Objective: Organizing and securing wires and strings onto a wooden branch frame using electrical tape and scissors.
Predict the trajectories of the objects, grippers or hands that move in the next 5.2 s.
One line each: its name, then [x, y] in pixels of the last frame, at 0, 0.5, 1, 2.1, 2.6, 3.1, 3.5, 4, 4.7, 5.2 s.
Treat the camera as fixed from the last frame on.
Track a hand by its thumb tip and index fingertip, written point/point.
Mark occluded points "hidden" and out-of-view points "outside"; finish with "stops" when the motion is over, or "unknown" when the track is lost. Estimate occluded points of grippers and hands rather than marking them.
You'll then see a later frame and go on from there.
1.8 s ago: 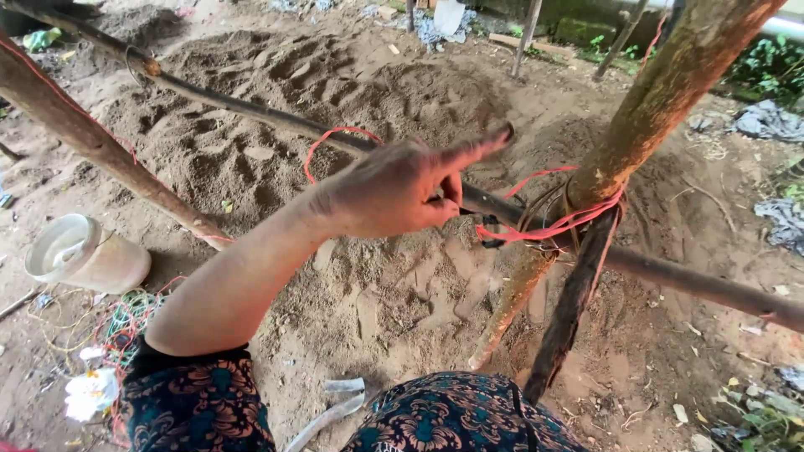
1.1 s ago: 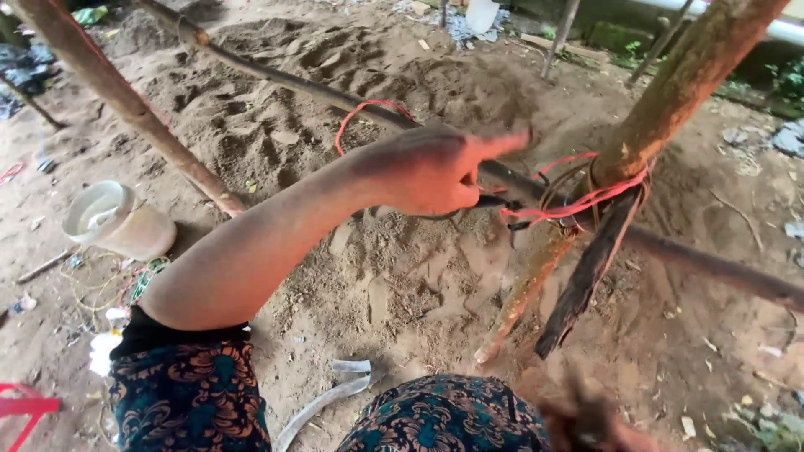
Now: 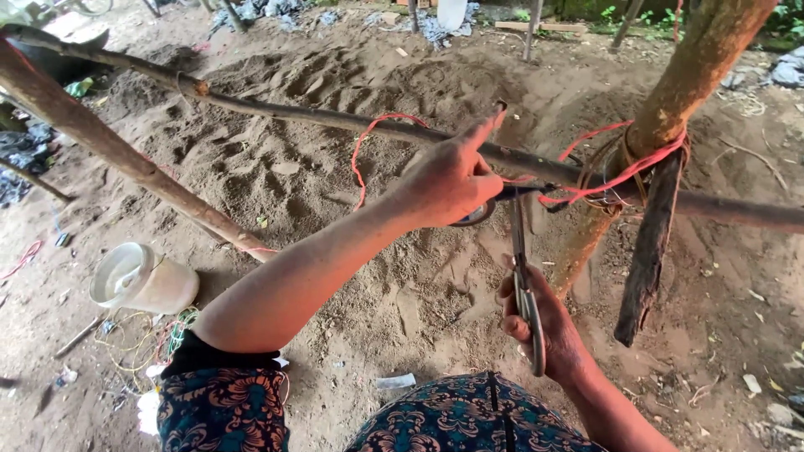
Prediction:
large metal scissors: [524, 282] [518, 266] [513, 271] [484, 345] [665, 447] [711, 414] [753, 373] outside outside outside
black electrical tape roll: [474, 213] hidden hidden [453, 337] [511, 343] [595, 353] [639, 325] [659, 289] [673, 294] [664, 284]
red wire with taped ends: [609, 183] [614, 179] [659, 213] stops
left hand: [492, 184]/[498, 112] [498, 196]/[490, 115] [481, 204]/[464, 109] [459, 322]/[473, 256] [506, 330]/[544, 280] [580, 348]/[596, 295] [614, 318]/[625, 291] [648, 268]/[649, 205] [679, 278]/[697, 218] [663, 269]/[683, 213]
right hand: [515, 299]/[505, 260] [510, 268]/[495, 246] [500, 287]/[490, 260] [465, 339]/[485, 317] [597, 423]/[629, 394] [631, 387]/[685, 370] [671, 345]/[718, 325] [749, 306]/outside outside outside

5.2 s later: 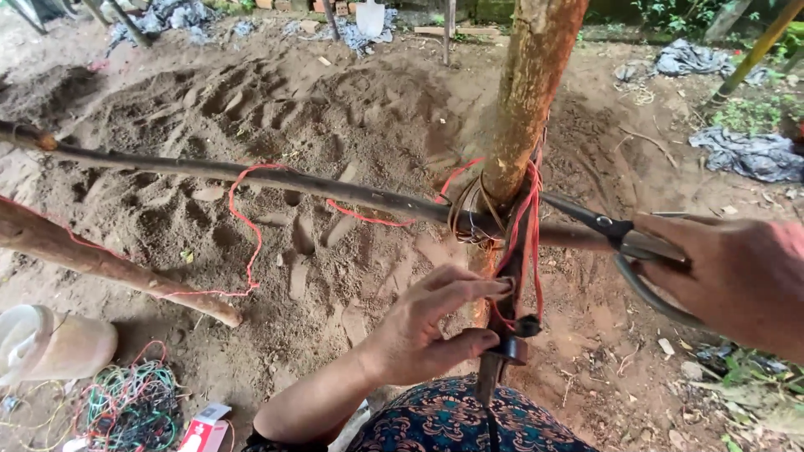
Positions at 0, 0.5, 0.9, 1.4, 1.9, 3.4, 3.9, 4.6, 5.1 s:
large metal scissors: [632, 241] [573, 229] [582, 249] outside [611, 209] [587, 230] [587, 259] [572, 262] [522, 241]
red wire with taped ends: [524, 239] [523, 240] [524, 228] [535, 206] [530, 187] [526, 178] [523, 189] [523, 197] [503, 197]
left hand: [492, 341]/[501, 286] [510, 355]/[517, 289] [502, 321]/[517, 286] [528, 295]/[531, 279] [491, 267]/[500, 183] [495, 246]/[470, 146] [496, 275]/[475, 254] [493, 294]/[471, 168] [490, 280]/[484, 217]
right hand: [639, 262]/[632, 226] [595, 240]/[615, 265] [610, 288]/[589, 215] [711, 272]/[796, 169] [546, 281]/[559, 176] [512, 255]/[512, 219] [514, 290]/[539, 215] [526, 239]/[568, 208] [504, 262]/[516, 205]

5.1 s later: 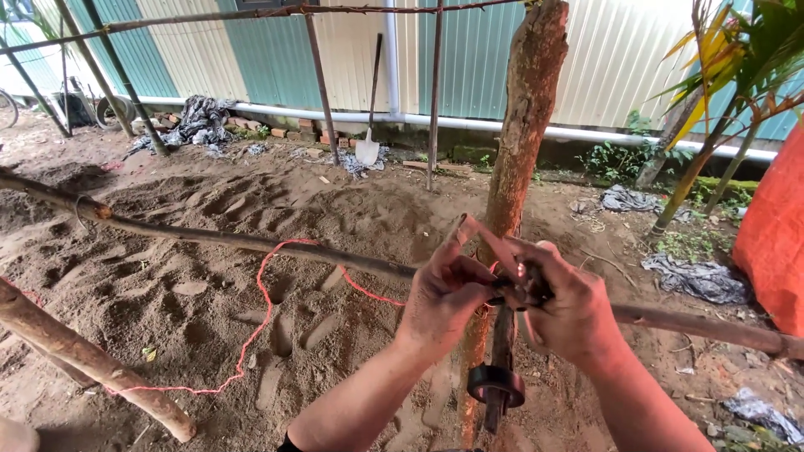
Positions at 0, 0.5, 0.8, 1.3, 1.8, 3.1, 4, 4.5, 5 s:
large metal scissors: [518, 276] [530, 274] [541, 276] [550, 280] [551, 270] [551, 300] [538, 302] [516, 285] [513, 280]
red wire with taped ends: [496, 267] [500, 259] [497, 290] [500, 289] [501, 296] [510, 263] [489, 264] [462, 262] [487, 257]
left hand: [501, 292]/[494, 248] [485, 293]/[483, 250] [485, 293]/[480, 225] [488, 289]/[486, 219] [484, 303]/[487, 234] [490, 291]/[502, 246] [461, 277]/[414, 238] [465, 282]/[418, 222] [464, 283]/[450, 245]
right hand: [506, 295]/[512, 249] [511, 277]/[531, 237] [513, 277]/[540, 239] [510, 304]/[519, 249] [516, 284]/[525, 243] [518, 302]/[528, 257] [507, 301]/[517, 264] [480, 288]/[490, 239] [485, 277]/[491, 229]

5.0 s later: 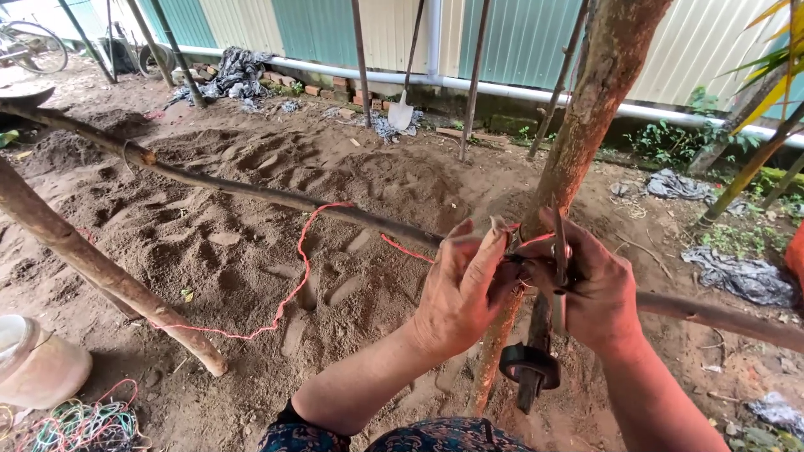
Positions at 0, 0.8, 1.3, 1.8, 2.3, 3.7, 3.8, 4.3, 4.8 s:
large metal scissors: [559, 270] [561, 272] [574, 286] [572, 285] [563, 265] [571, 264] [556, 268] [550, 274] [570, 260]
red wire with taped ends: [534, 242] [523, 264] [544, 249] [541, 241] [513, 277] [536, 242] [528, 243] [523, 247] [520, 261]
left hand: [505, 267]/[498, 228] [506, 270]/[498, 208] [505, 279]/[509, 222] [498, 268]/[508, 218] [515, 293]/[497, 209] [501, 276]/[478, 208] [497, 276]/[485, 215] [482, 271]/[470, 209] [498, 283]/[488, 210]
right hand: [528, 263]/[542, 213] [524, 278]/[549, 202] [541, 284]/[562, 215] [528, 289]/[571, 214] [527, 271]/[562, 196] [521, 280]/[540, 232] [512, 279]/[529, 225] [513, 276]/[525, 220] [522, 282]/[537, 209]

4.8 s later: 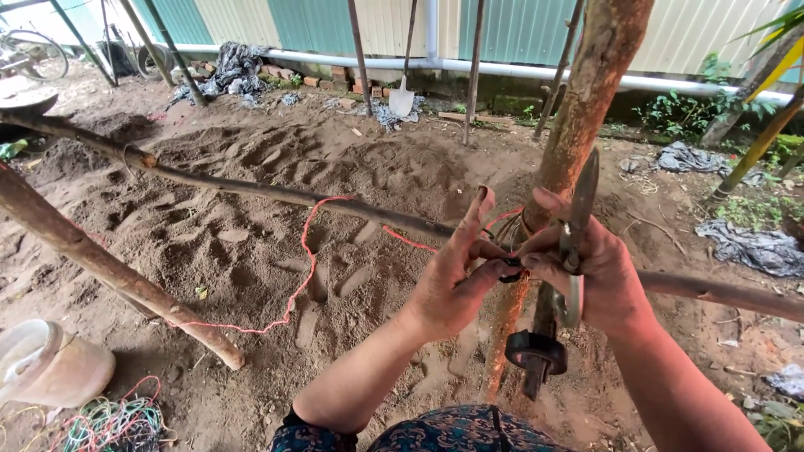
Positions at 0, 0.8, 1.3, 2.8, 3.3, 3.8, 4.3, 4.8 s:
large metal scissors: [573, 245] [587, 259] [618, 277] [649, 300] [670, 280] [690, 269] [642, 292] [624, 298]
red wire with taped ends: [521, 249] [546, 235] [559, 233] [566, 248] [566, 236] [561, 244] [568, 259] [572, 243]
left hand: [499, 271]/[486, 198] [520, 274]/[511, 206] [543, 286]/[536, 215] [554, 265]/[540, 247] [554, 250]/[545, 187] [542, 257]/[540, 194] [540, 304]/[551, 243] [546, 315]/[552, 248]
right hand: [524, 269]/[537, 194] [534, 274]/[547, 224] [555, 290]/[573, 244] [591, 291]/[634, 240] [597, 277]/[665, 224] [608, 270]/[654, 212] [583, 308]/[593, 254] [572, 312]/[590, 253]

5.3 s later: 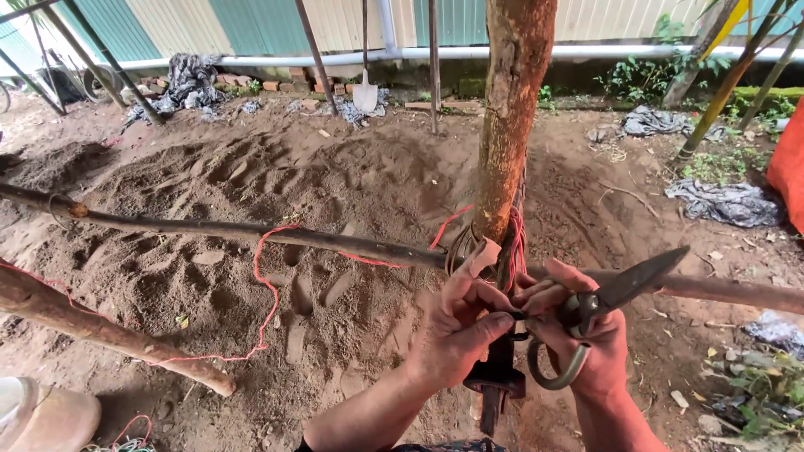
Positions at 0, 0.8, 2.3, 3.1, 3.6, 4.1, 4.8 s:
large metal scissors: [588, 310] [587, 296] [541, 294] [552, 344] [547, 320] [563, 329] [517, 290]
red wire with taped ends: [516, 251] [517, 244] [483, 247] [498, 278] [499, 272] [490, 275] [470, 267]
left hand: [508, 321]/[485, 249] [514, 311]/[494, 255] [470, 309]/[456, 250] [472, 317]/[467, 271] [485, 331]/[467, 267] [455, 321]/[439, 269] [444, 324]/[429, 255]
right hand: [531, 323]/[553, 262] [535, 315]/[554, 255] [495, 309]/[507, 262] [510, 333]/[526, 281] [498, 334]/[516, 282] [517, 340]/[527, 284] [491, 301]/[488, 246]

